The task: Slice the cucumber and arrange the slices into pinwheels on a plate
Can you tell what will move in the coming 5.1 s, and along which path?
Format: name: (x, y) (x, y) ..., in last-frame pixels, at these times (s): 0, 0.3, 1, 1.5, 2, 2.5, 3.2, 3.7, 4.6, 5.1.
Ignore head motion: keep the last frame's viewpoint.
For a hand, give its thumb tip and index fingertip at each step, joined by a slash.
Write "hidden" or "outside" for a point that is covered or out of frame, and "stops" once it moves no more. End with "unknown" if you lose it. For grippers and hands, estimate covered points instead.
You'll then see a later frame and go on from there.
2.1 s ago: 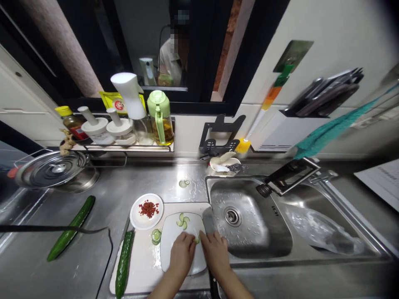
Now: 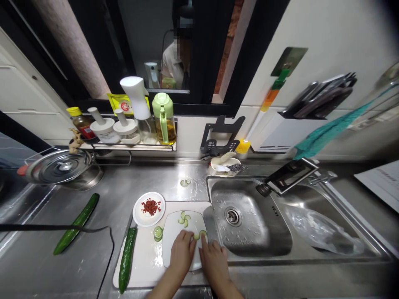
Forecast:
thin cucumber slice: hidden hidden (157, 233) (157, 237) (184, 246) (193, 253) (201, 243) (201, 236) stops
left hand: (192, 238)/(195, 235) (167, 237)/(168, 232) (155, 234)/(156, 235) (159, 233)/(157, 234) (183, 238)/(182, 243) (191, 247)/(190, 246) (194, 239)/(196, 233) (193, 233)/(198, 231) (195, 230)/(198, 230) (195, 231)/(197, 233)
right hand: (204, 248)/(201, 236) (202, 250)/(198, 239) (195, 258)/(190, 249) (191, 253)/(186, 251) (191, 244)/(188, 248) (197, 251)/(194, 253) (208, 247)/(203, 248) (207, 241)/(203, 241) stops

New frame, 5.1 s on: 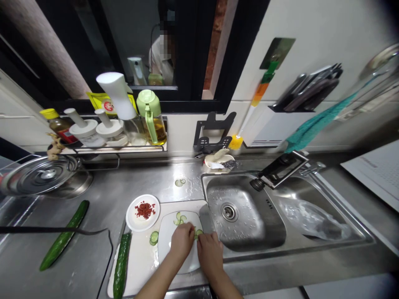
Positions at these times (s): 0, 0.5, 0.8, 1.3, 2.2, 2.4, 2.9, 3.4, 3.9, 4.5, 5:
thin cucumber slice: hidden hidden hidden (153, 236) (162, 245) (173, 250) (178, 253) (182, 253) (181, 258) stops
left hand: (191, 230)/(193, 233) (183, 227)/(186, 228) (151, 235)/(151, 231) (150, 239)/(151, 232) (160, 243)/(160, 245) (171, 248)/(171, 248) (174, 240)/(177, 251) (180, 248)/(179, 244) (175, 252)/(179, 253) (174, 252)/(179, 249) (175, 250)/(179, 255)
right hand: (201, 240)/(198, 242) (203, 243)/(200, 245) (199, 254)/(195, 256) (190, 263)/(187, 265) (182, 253)/(176, 248) (180, 247)/(176, 245) (185, 251)/(182, 254) (189, 254)/(186, 257) (190, 259)/(187, 259) (188, 260)/(185, 263) (187, 276)/(180, 267)

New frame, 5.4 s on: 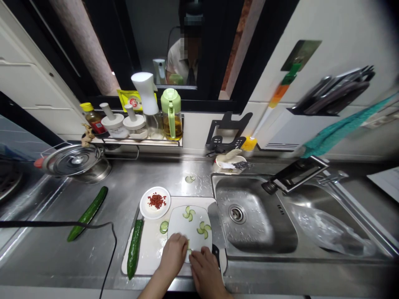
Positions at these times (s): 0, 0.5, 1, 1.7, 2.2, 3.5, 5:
thin cucumber slice: hidden hidden hidden (164, 227) (172, 232) (190, 239) (189, 248)
left hand: (184, 242)/(187, 246) (184, 243)/(186, 247) (158, 229)/(159, 224) (161, 228)/(163, 226) (172, 230)/(169, 233) (187, 238)/(185, 238) (182, 253)/(185, 253)
right hand: (195, 266)/(188, 257) (195, 267)/(188, 258) (202, 257)/(196, 252) (201, 260)/(194, 256) (195, 246)/(189, 245) (197, 238)/(195, 241) (193, 241)/(192, 244)

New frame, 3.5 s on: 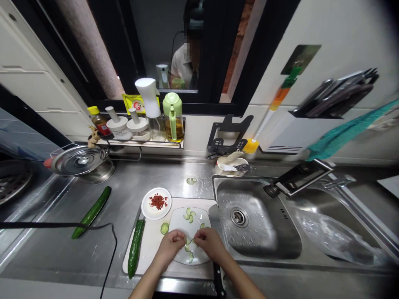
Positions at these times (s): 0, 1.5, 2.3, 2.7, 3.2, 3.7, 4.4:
thin cucumber slice: (190, 241) (188, 249) (189, 250) (186, 253) stops
thin cucumber slice: hidden hidden hidden hidden (165, 227) (166, 228) (175, 233)
left hand: (187, 239)/(185, 239) (182, 254)/(185, 255) (183, 254)/(186, 257) (179, 251)/(183, 253) (160, 231)/(160, 224) (161, 228)/(163, 231) (176, 232)/(172, 234)
right hand: (196, 239)/(195, 242) (193, 242)/(192, 246) (193, 243)/(192, 247) (196, 245)/(195, 248) (200, 251)/(199, 254) (198, 251)/(196, 255) (181, 232)/(178, 231)

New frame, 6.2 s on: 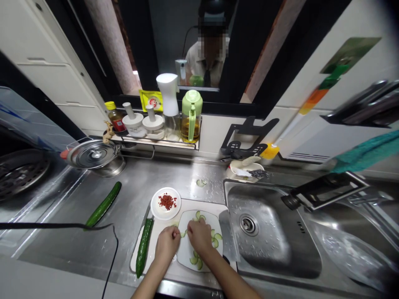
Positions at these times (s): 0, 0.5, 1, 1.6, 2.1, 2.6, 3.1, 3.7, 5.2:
thin cucumber slice: hidden hidden hidden hidden hidden hidden (173, 231) (169, 230) (185, 243)
left hand: (177, 234)/(179, 237) (177, 235)/(177, 234) (176, 236)/(177, 234) (177, 235)/(177, 234) (176, 235)/(176, 234) (176, 235)/(176, 233) (169, 230)/(170, 228) (166, 231)/(167, 233) (184, 235)/(182, 233)
right hand: (191, 229)/(189, 232) (190, 232)/(189, 234) (194, 243)/(186, 234) (194, 243)/(185, 232) (191, 244)/(184, 233) (192, 243)/(184, 233) (193, 247)/(187, 239) (191, 252)/(186, 246) (194, 245)/(189, 245)

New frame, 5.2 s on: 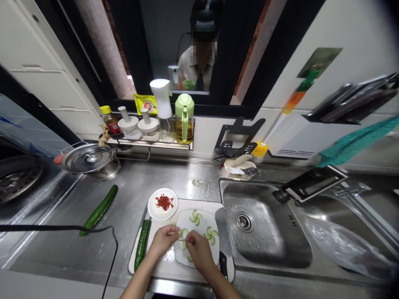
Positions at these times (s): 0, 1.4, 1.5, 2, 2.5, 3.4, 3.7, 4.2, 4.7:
small red chili piece: hidden hidden hidden hidden hidden hidden (159, 205) (168, 223) (185, 235)
left hand: (181, 233)/(179, 232) (177, 228)/(180, 229) (177, 228)/(180, 229) (177, 228)/(180, 230) (176, 226)/(179, 228) (157, 206)/(159, 204) (157, 206)/(159, 206) (166, 224)/(168, 224) (181, 235)/(183, 238)
right hand: (191, 243)/(187, 243) (189, 237)/(185, 239) (189, 237)/(185, 239) (189, 236)/(184, 239) (195, 239)/(191, 240) (207, 255)/(203, 259) (207, 255)/(203, 259) (203, 252)/(200, 256) (192, 239)/(187, 239)

